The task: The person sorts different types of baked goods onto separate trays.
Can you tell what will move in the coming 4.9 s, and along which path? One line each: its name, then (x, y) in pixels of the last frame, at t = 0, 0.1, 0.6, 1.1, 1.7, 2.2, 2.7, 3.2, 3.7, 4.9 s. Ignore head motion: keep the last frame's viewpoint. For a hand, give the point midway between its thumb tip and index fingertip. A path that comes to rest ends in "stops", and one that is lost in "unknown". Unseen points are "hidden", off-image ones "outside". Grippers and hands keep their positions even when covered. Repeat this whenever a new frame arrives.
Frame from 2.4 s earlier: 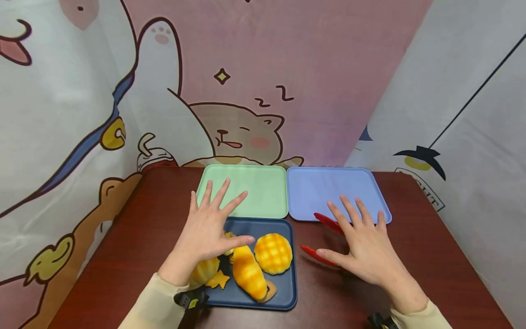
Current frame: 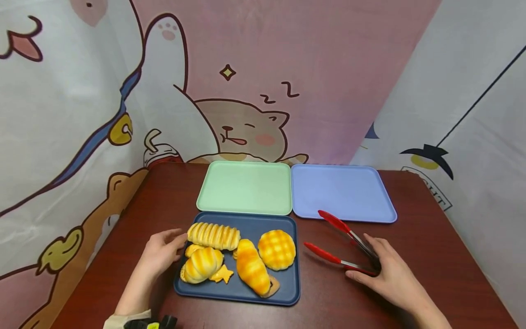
red-tipped metal tongs: (345, 246) (345, 246) (343, 246) (342, 245) (331, 249) (319, 250) (311, 251) (310, 251) (311, 251) (312, 235)
round crosshatched bun: (277, 249) (277, 249) (277, 249) (277, 249) (277, 249) (277, 249) (277, 249) (277, 249) (276, 249) (277, 231)
right hand: (362, 252) (361, 253) (360, 254) (361, 254) (347, 254) (335, 256) (328, 259) (326, 259) (326, 260) (329, 241)

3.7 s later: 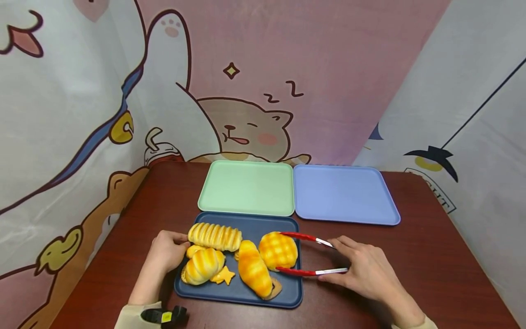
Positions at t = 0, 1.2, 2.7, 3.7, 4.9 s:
red-tipped metal tongs: (316, 255) (319, 238) (311, 207) (303, 201) (300, 242)
round crosshatched bun: (278, 250) (280, 232) (276, 201) (273, 197) (274, 197)
right hand: (329, 262) (333, 243) (324, 212) (316, 204) (313, 248)

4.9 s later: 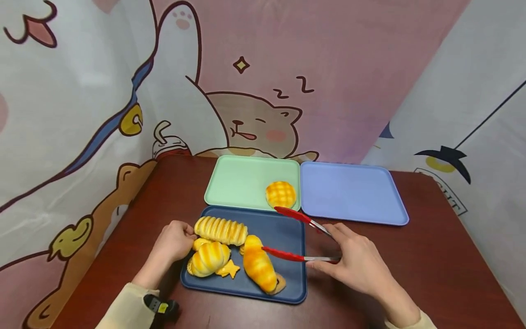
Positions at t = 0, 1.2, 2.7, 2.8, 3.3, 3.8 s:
red-tipped metal tongs: (307, 239) (290, 276) (310, 255) (312, 251) (316, 226) (316, 205)
tapered orange croissant: (259, 264) (259, 264) (274, 239) (275, 236) (279, 214) (280, 197)
right hand: (320, 245) (302, 284) (322, 262) (323, 258) (329, 231) (328, 210)

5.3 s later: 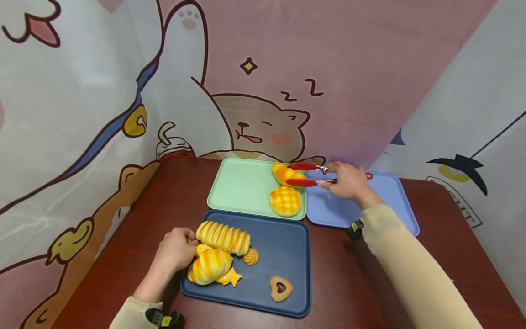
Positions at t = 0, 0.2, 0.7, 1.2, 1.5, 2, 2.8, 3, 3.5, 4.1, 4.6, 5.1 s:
red-tipped metal tongs: (316, 175) (316, 174) (314, 173) (319, 170) (324, 177) (328, 196) (309, 234) (297, 244) (279, 251) (272, 247) (272, 245) (273, 240)
right hand: (329, 175) (327, 174) (328, 173) (332, 174) (336, 182) (340, 202) (321, 240) (309, 249) (291, 258) (287, 252) (286, 249) (287, 247)

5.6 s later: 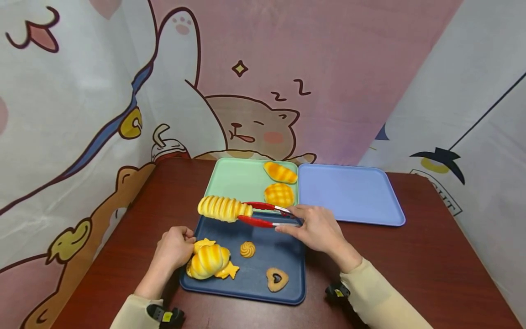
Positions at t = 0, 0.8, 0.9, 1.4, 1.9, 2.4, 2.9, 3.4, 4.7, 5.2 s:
red-tipped metal tongs: (273, 216) (272, 197) (272, 197) (269, 197) (269, 198) (271, 198) (271, 201) (270, 214) (249, 254) (245, 258)
long ridged bread loaf: (224, 209) (230, 192) stops
right hand: (286, 221) (285, 201) (283, 200) (279, 201) (281, 203) (281, 203) (283, 204) (283, 219) (262, 256) (258, 260)

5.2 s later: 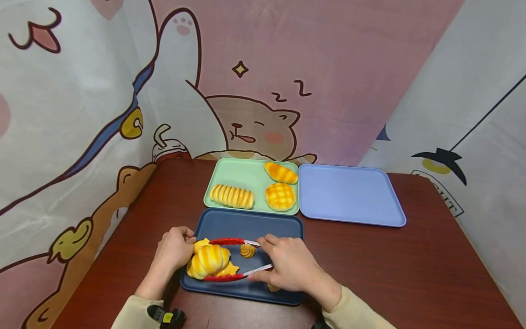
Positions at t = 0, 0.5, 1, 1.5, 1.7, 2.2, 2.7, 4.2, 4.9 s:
red-tipped metal tongs: (245, 258) (245, 257) (251, 247) (263, 223) (267, 215) (275, 202) (274, 189) (265, 173) (265, 174)
plump striped bread roll: (209, 260) (209, 262) (214, 248) (226, 219) (233, 210) (241, 196) (243, 182) (245, 169) (244, 170)
right hand: (259, 260) (259, 261) (265, 251) (276, 227) (281, 220) (289, 207) (287, 193) (278, 182) (276, 182)

